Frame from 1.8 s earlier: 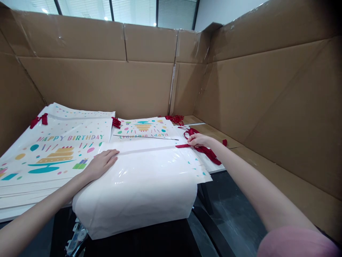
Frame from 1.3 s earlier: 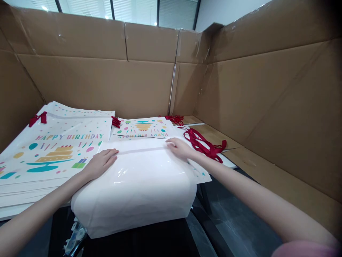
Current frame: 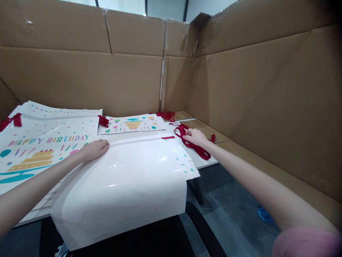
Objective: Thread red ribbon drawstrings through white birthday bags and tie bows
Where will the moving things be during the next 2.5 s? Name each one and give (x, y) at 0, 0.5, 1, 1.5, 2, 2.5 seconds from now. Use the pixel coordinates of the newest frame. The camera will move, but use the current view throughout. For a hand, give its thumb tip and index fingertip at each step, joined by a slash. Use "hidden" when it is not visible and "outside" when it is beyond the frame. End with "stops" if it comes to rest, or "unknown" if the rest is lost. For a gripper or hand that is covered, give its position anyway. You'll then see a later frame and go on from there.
red ribbon: (195, 145) (174, 124) (147, 123) (136, 118) (129, 124) (147, 140)
left hand: (109, 146)/(109, 146) (135, 137)/(139, 127) (140, 127)/(136, 134) (58, 122)/(39, 129) (32, 139)/(18, 149) (60, 146)/(51, 154)
right hand: (183, 138)/(185, 135) (172, 122)/(168, 116) (156, 122)/(154, 117) (168, 114)/(173, 116) (181, 115)/(187, 116) (198, 109)/(202, 108)

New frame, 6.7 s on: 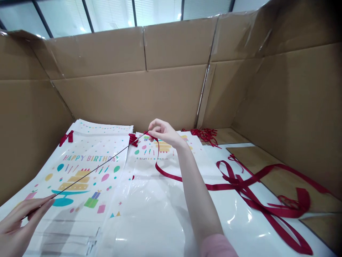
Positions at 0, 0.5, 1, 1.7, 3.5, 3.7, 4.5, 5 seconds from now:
red ribbon: (179, 178) (178, 178) (165, 184) (167, 181) (112, 158) (115, 157) (123, 155) (123, 166)
thin wire threading tool: (99, 167) (99, 169) (102, 154) (81, 145) (97, 128) (85, 135) (47, 158) (72, 142)
right hand: (149, 133)/(151, 130) (147, 133)/(146, 136) (126, 139)/(133, 146) (133, 137)/(138, 143) (131, 140)/(126, 138) (142, 153)/(141, 150) (115, 176)/(110, 173) (136, 171)/(130, 174)

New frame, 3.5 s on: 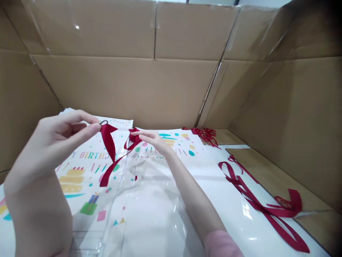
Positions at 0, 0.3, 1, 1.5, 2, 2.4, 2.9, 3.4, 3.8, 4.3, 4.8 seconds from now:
red ribbon: (118, 160) (121, 159) (129, 156) (129, 168) (127, 170) (122, 194) (119, 199) (120, 197) (125, 193) (131, 181) (113, 172)
thin wire threading tool: (103, 123) (86, 132) (30, 162) (65, 139) (71, 143) (87, 150) (89, 160) (82, 162) (96, 163) (99, 162) (90, 173)
right hand: (138, 138)/(131, 135) (145, 151)/(143, 148) (117, 178)/(110, 174) (138, 171)/(132, 174) (139, 173)/(134, 175) (139, 175)/(134, 177) (136, 176)/(134, 176) (135, 177)/(134, 176) (138, 176)/(135, 176) stops

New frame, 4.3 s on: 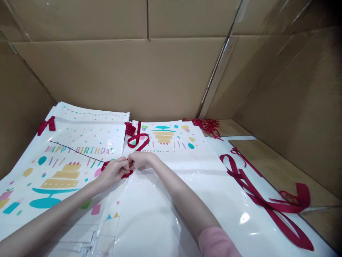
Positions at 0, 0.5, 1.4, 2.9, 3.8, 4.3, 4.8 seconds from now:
white plastic birthday bag: (166, 210) (169, 212) (169, 212) (171, 214) stops
red ribbon: (126, 175) (107, 167) (109, 171) (117, 170) (107, 171) (82, 175) (75, 181)
thin wire threading tool: (91, 157) (82, 169) (88, 172) (90, 164) (107, 165) stops
left hand: (130, 170)/(126, 175) (130, 170)/(132, 169) (78, 167)/(79, 169) (120, 176)/(121, 171) (94, 169)/(98, 167) (41, 174)/(43, 174) (35, 168)/(33, 173)

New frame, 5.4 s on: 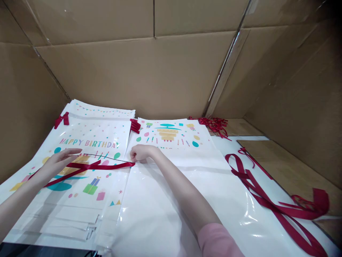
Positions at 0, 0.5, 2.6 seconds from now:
white plastic birthday bag: (171, 207) (171, 207) (177, 222)
left hand: (81, 153)/(82, 152) (88, 157)/(90, 153) (147, 189)/(152, 177)

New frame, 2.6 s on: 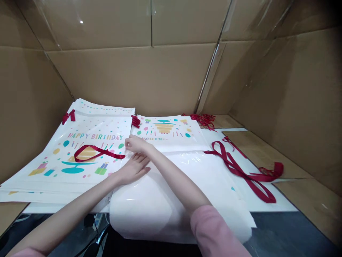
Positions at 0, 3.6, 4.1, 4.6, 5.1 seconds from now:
white plastic birthday bag: (174, 191) (163, 188) (162, 188) (162, 199) (163, 238)
red ribbon: (99, 151) hidden hidden hidden (190, 215)
thin wire threading tool: hidden hidden hidden (248, 100) (165, 177)
left hand: (149, 168)/(153, 161) (146, 169)/(149, 156) (146, 170)/(149, 156) (139, 162)/(144, 152) (168, 183)/(172, 174)

